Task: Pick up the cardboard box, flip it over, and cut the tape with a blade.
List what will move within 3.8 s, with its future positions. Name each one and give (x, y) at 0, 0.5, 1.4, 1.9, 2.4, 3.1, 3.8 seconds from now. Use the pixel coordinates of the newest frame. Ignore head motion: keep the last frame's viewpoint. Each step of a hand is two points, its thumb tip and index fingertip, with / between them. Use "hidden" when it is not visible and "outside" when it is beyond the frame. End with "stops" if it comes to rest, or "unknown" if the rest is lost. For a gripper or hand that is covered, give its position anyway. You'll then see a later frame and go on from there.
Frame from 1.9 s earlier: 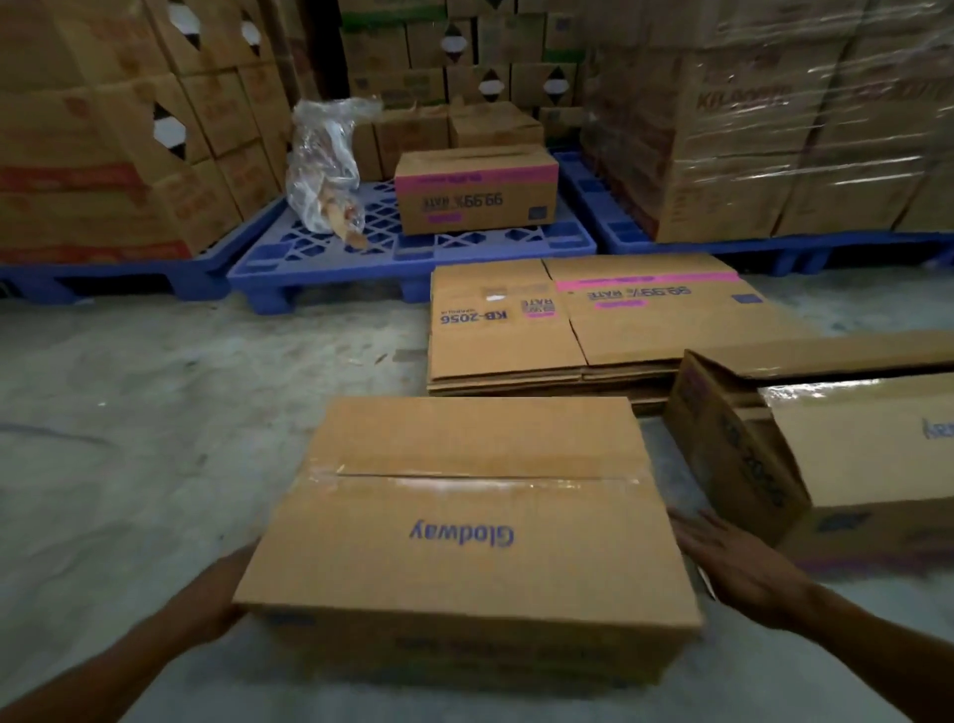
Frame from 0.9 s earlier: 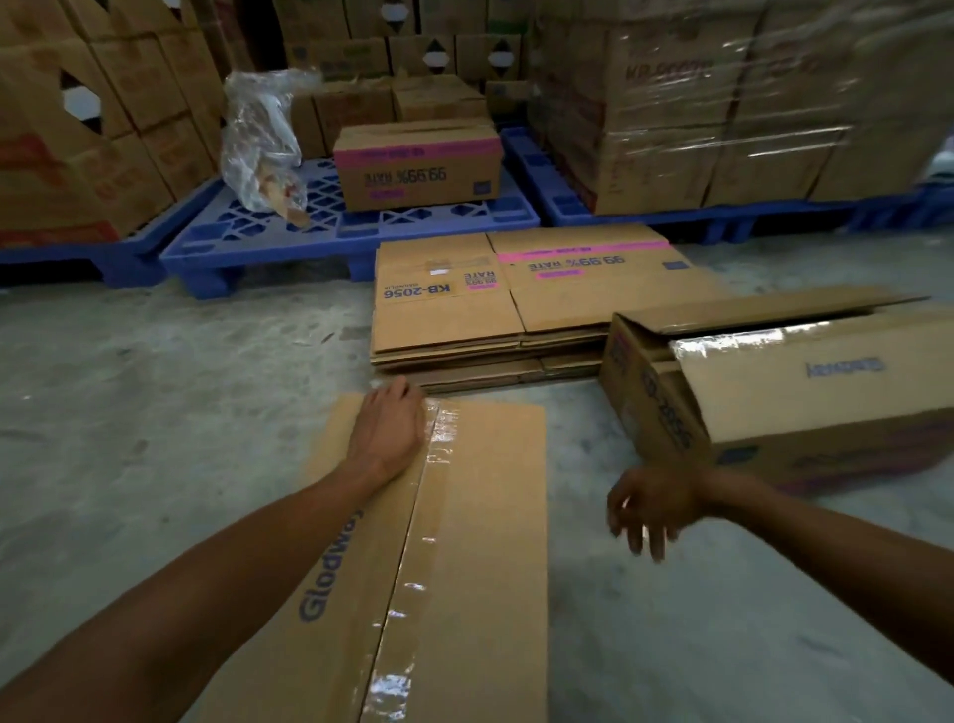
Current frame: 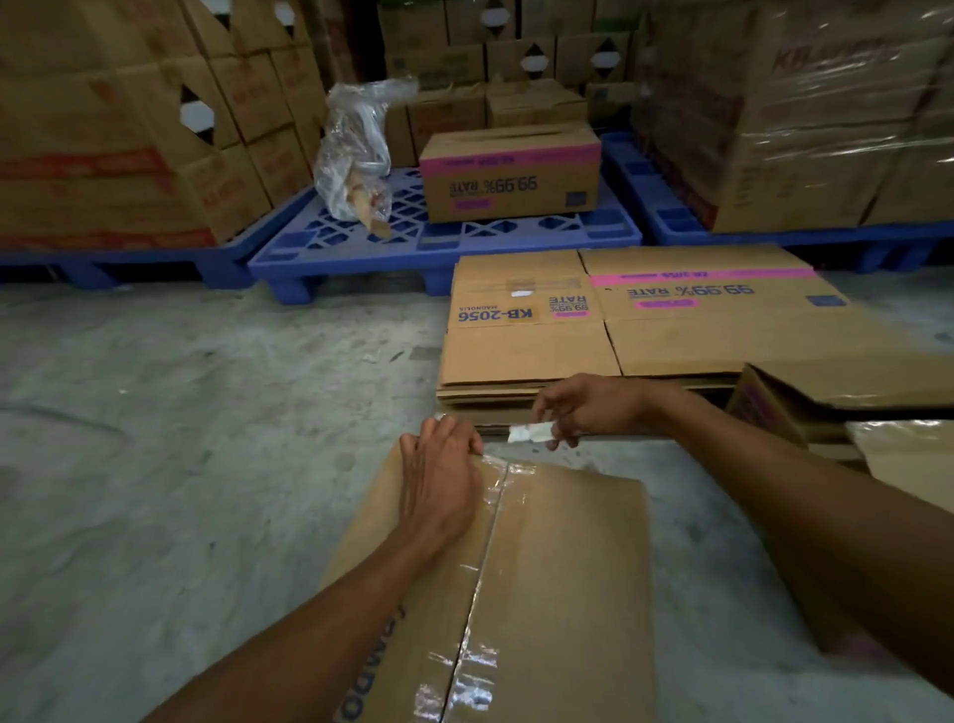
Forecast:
cardboard box with yellow stripe: (484, 589) (486, 581) (486, 588) (475, 610) (482, 609) (482, 585) (489, 592)
small blade with white handle: (534, 432) (503, 441) (518, 451) (537, 452) (566, 469) (480, 428) (449, 426)
left hand: (457, 465)/(482, 456) (455, 458)/(481, 454) (470, 438)/(480, 452) (501, 461)/(504, 464) (510, 461)/(507, 468) (452, 413)/(441, 430) (440, 421)/(433, 429)
right hand: (558, 432)/(538, 429) (502, 439)/(501, 440) (522, 447)/(518, 452) (542, 449)/(535, 451) (568, 473)/(559, 477) (482, 429)/(483, 440) (449, 432)/(452, 421)

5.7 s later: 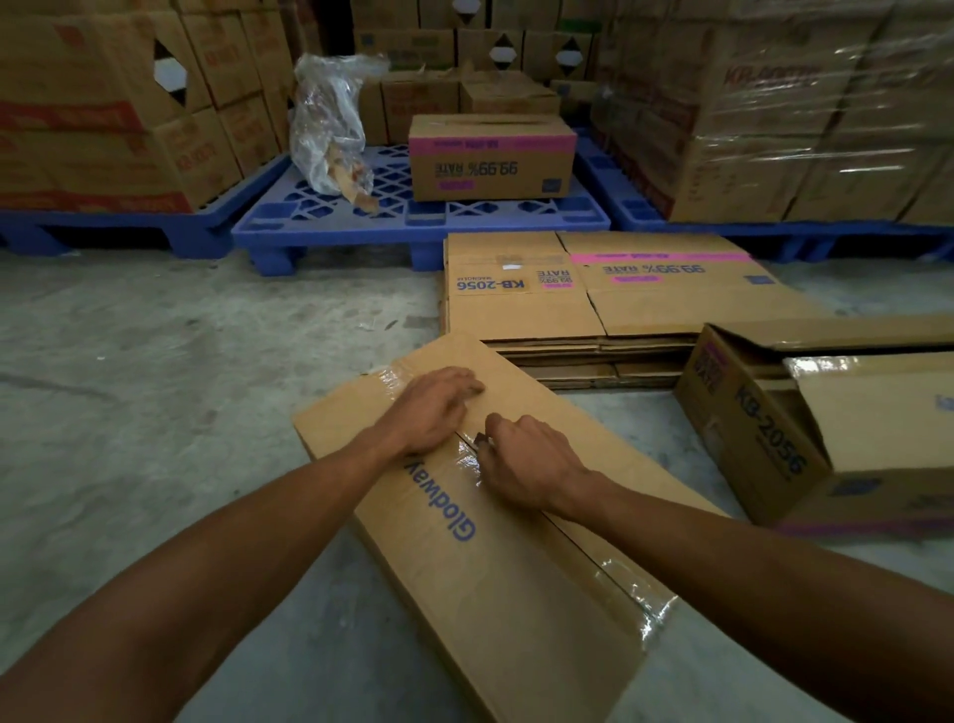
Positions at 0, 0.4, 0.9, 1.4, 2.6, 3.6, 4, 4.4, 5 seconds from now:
cardboard box with yellow stripe: (499, 514) (501, 520) (473, 522) (434, 529) (432, 528) (416, 525) (411, 522) (399, 528) (395, 526)
small blade with white handle: (481, 441) (475, 449) (567, 544) (583, 546) (679, 515) (641, 481) (628, 469) (625, 481) (630, 510)
left hand: (463, 404)/(481, 385) (464, 420)/(480, 392) (439, 435)/(451, 397) (494, 490)/(508, 444) (503, 491)/(483, 499) (587, 441)/(596, 443) (571, 437)/(595, 418) (558, 459)/(549, 417) (561, 454)/(551, 416)
right hand: (481, 433)/(493, 431) (480, 438)/(486, 433) (556, 524)/(554, 513) (565, 528)/(564, 514) (643, 502)/(647, 512) (619, 467)/(608, 478) (610, 455)/(598, 467) (603, 464)/(601, 481) (609, 485)/(609, 509)

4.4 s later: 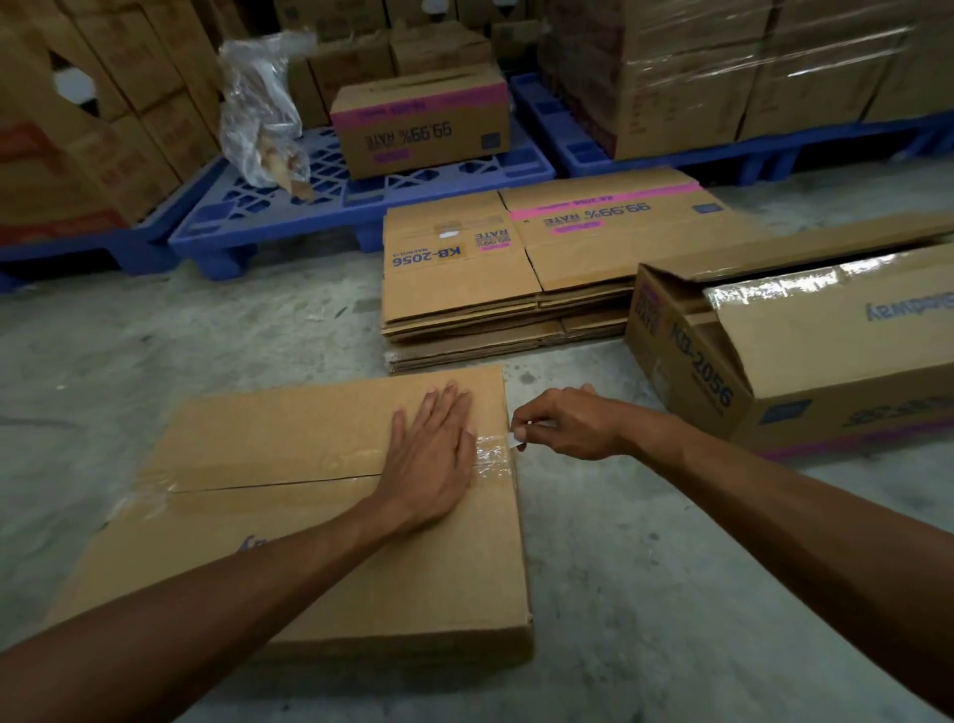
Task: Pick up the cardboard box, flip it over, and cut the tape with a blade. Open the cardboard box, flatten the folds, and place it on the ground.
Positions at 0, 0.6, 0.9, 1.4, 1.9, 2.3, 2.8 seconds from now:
cardboard box with yellow stripe: (313, 514) (310, 513) (317, 514) (337, 502) (353, 494) (368, 506) (361, 579)
small blade with white handle: (517, 440) (523, 467) (538, 498) (659, 455) (656, 472) (651, 481) (651, 481)
left hand: (472, 425)/(466, 384) (474, 420)/(468, 382) (477, 412)/(467, 374) (489, 401)/(483, 367) (505, 390)/(497, 358) (414, 415)/(406, 442) outside/(440, 596)
right hand: (515, 424)/(516, 441) (520, 444)/(526, 467) (535, 477)/(543, 502) (643, 441)/(654, 465) (621, 434)/(638, 437) (494, 401)/(465, 373) (498, 438)/(449, 383)

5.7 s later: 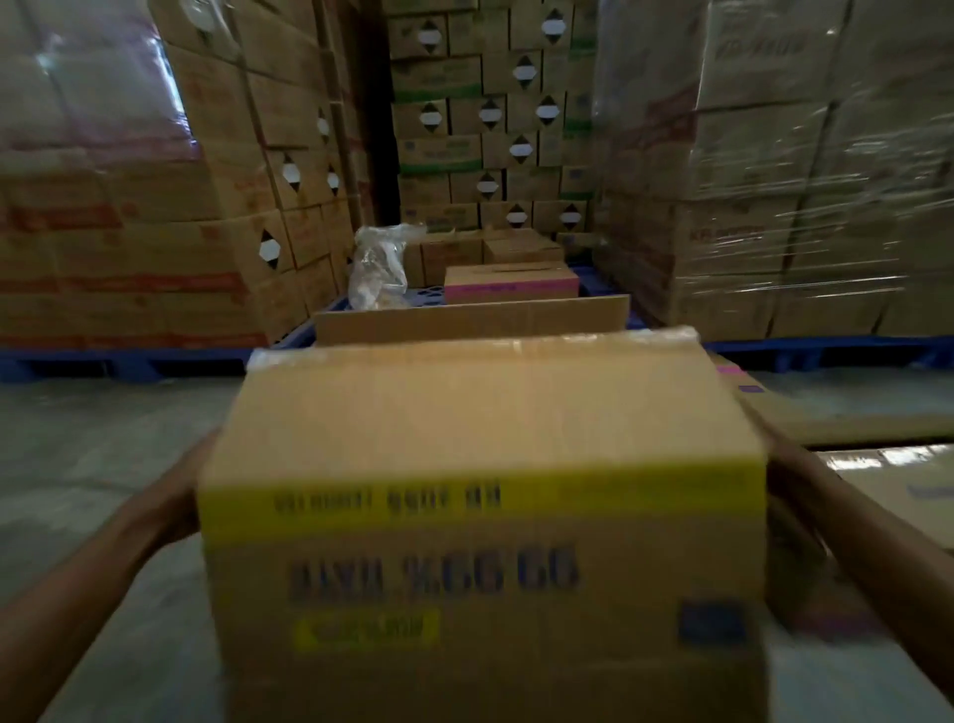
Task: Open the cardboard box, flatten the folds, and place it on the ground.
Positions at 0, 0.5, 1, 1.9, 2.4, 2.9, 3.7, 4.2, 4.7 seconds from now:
cardboard box with yellow stripe: hidden hidden (463, 585) (419, 490) (454, 473) (443, 486) (489, 633) (485, 639) (490, 649)

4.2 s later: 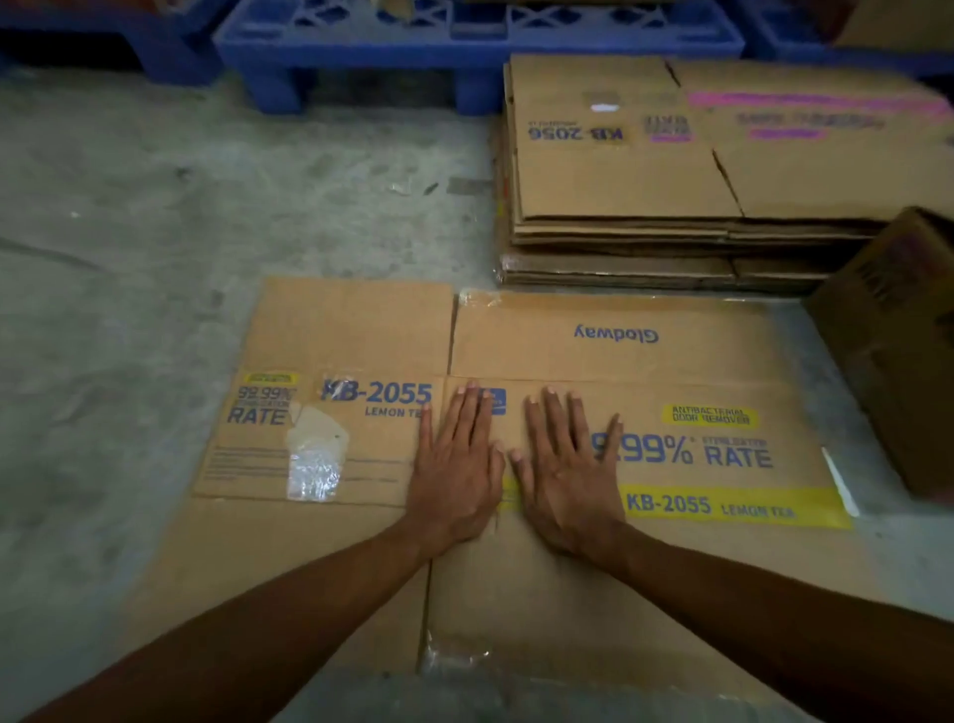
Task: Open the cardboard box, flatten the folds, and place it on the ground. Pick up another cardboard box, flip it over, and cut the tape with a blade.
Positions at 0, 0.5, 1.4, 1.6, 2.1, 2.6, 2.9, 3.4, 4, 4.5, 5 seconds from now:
cardboard box with yellow stripe: (514, 477) (522, 490) (509, 509) (491, 456) outside outside outside (780, 142) (801, 122) stops
left hand: (494, 449)/(484, 399) (391, 449)/(381, 404) (217, 380)/(194, 342) (100, 274)/(99, 237) outside outside outside (640, 95)/(558, 90) (672, 83)/(643, 76) outside outside
right hand: (520, 454)/(535, 405) (617, 457)/(617, 410) (770, 420)/(840, 359) (858, 347)/(935, 279) outside outside outside (923, 112)/(935, 103) (879, 73)/(877, 52) outside outside

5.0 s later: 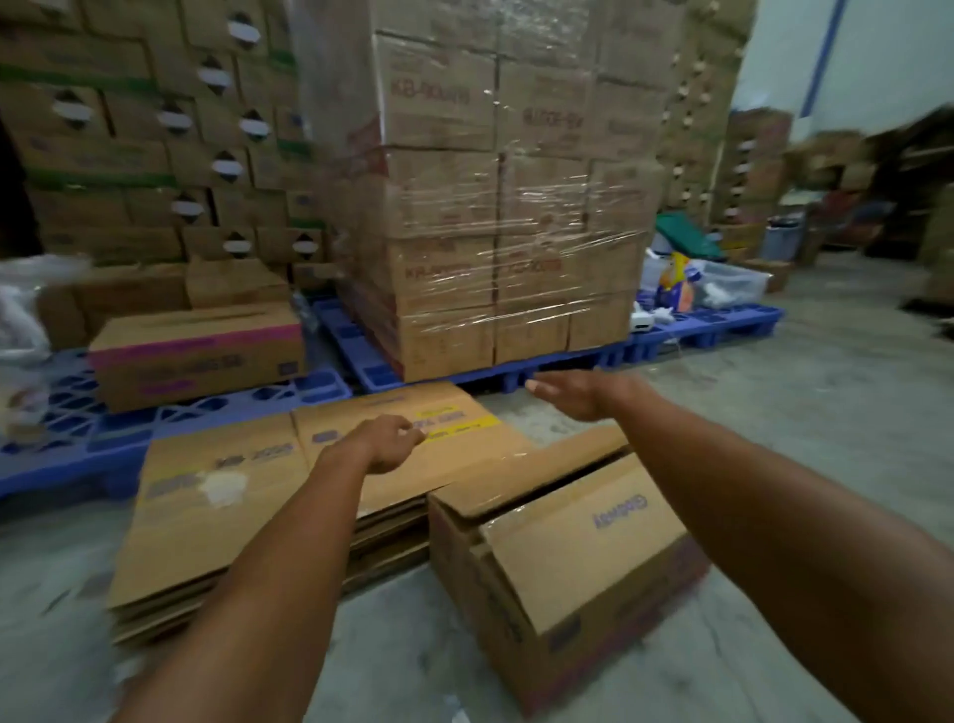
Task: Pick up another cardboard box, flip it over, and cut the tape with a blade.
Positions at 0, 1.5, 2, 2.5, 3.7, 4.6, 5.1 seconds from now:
small blade with white handle: (456, 710) (456, 710) (456, 710) (456, 710) hidden (332, 539) (236, 633)
cardboard box with pink stripe: (566, 552) (535, 480) (243, 562) outside outside outside outside
left hand: (429, 428)/(411, 428) (427, 489)/(389, 500) unknown
right hand: (525, 384)/(538, 376) (629, 432)/(633, 415) (446, 569)/(455, 531) (464, 709)/(436, 680) unknown

